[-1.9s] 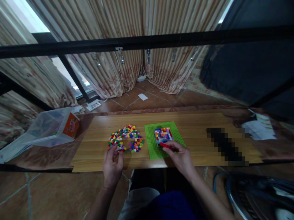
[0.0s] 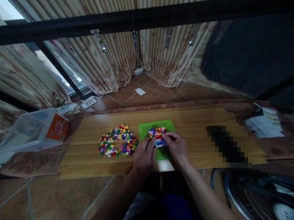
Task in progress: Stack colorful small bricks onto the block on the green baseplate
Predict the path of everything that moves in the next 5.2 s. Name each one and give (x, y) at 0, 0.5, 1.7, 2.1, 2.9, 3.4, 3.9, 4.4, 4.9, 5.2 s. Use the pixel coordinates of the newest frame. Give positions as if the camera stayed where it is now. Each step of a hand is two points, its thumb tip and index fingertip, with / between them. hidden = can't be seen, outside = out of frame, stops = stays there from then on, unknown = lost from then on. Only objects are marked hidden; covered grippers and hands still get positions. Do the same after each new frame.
small orange brick: hidden hidden hidden (129, 149) (163, 135) stops
left hand: (155, 149)/(155, 138) (150, 152)/(149, 137) (107, 140)/(109, 134) (110, 138)/(111, 133) stops
right hand: (163, 134)/(163, 136) (169, 134)/(168, 133) (125, 155)/(124, 157) (130, 151)/(129, 151) (164, 136)/(162, 134) (162, 135)/(160, 134) (161, 135)/(159, 135) (162, 136)/(160, 136) (163, 135)/(161, 135) (163, 134)/(162, 132)

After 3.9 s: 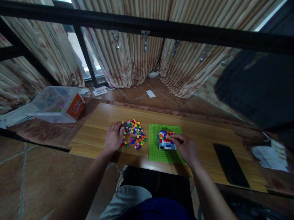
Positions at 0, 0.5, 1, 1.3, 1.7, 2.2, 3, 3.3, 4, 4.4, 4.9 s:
small dark brick: hidden hidden hidden hidden hidden hidden hidden hidden hidden (141, 139) (155, 140)
right hand: (172, 138)/(169, 138) (172, 138)/(170, 139) (173, 138)/(171, 138) (173, 137)/(172, 136) (173, 137)/(172, 135) (172, 137)/(171, 136) (147, 145)/(142, 144) (143, 143)/(140, 143) (142, 141)/(140, 141) (142, 141)/(139, 141) (156, 142)/(153, 142)

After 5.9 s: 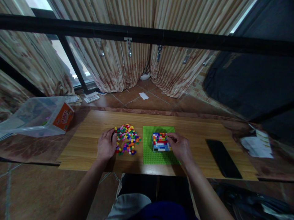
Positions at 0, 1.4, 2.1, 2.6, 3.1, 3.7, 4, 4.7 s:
small yellow brick: hidden hidden hidden hidden (132, 131) (133, 137) (135, 147) (177, 144)
left hand: (116, 134)/(115, 130) (117, 134)/(116, 130) (114, 134)/(114, 130) (119, 128)/(120, 124) (129, 128)/(131, 125) (131, 135)/(133, 139) (135, 145)/(134, 152) (129, 138)/(129, 140)
right hand: (168, 137)/(165, 137) (166, 135)/(167, 135) (161, 132)/(159, 131) (136, 130)/(130, 129) (132, 133)/(130, 132) (132, 138)/(131, 136) (133, 150)/(132, 145) (176, 144)/(177, 143)

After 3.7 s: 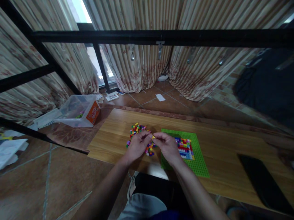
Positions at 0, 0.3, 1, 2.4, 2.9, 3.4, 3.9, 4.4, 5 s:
small yellow brick: (153, 137) (156, 148) (202, 153) (190, 141) hidden hidden hidden hidden hidden
small pale yellow brick: hidden hidden hidden hidden hidden hidden (146, 142) (173, 152) (190, 146)
left hand: (152, 136)/(153, 140) (156, 147)/(154, 153) (150, 138)/(149, 140) (139, 136)/(140, 135) (123, 130)/(122, 129) (123, 131)/(125, 129) stops
right hand: (153, 139)/(152, 136) (154, 151)/(153, 146) (202, 153)/(201, 151) (191, 141)/(191, 142) (192, 142)/(194, 144) (159, 150)/(155, 150) (146, 141)/(146, 142) (174, 152)/(173, 151) (191, 146)/(189, 144)

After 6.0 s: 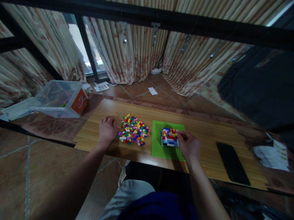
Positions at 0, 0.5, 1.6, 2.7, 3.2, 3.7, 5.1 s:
tiny toy brick: hidden hidden hidden hidden hidden (147, 138) (177, 134)
right hand: (179, 133)/(177, 133) (179, 135)/(176, 135) (179, 135)/(177, 134) (180, 135)/(178, 133) (151, 139)/(145, 138) (149, 140)/(146, 139) (180, 135)/(176, 133)

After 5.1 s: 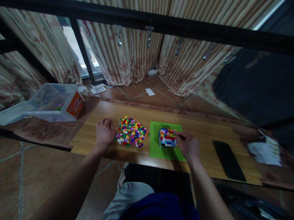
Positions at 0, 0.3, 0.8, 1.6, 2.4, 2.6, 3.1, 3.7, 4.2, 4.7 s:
small green brick: hidden hidden hidden hidden hidden hidden (148, 136) (179, 136) (175, 134) (176, 135)
right hand: (177, 135)/(174, 133) (177, 136)/(174, 134) (176, 135)/(172, 133) (175, 134)/(175, 131) (159, 136)/(155, 134) (150, 136)/(147, 135) (150, 137)/(147, 137) (181, 137)/(178, 136) (177, 134)/(174, 134) (177, 135)/(175, 134)

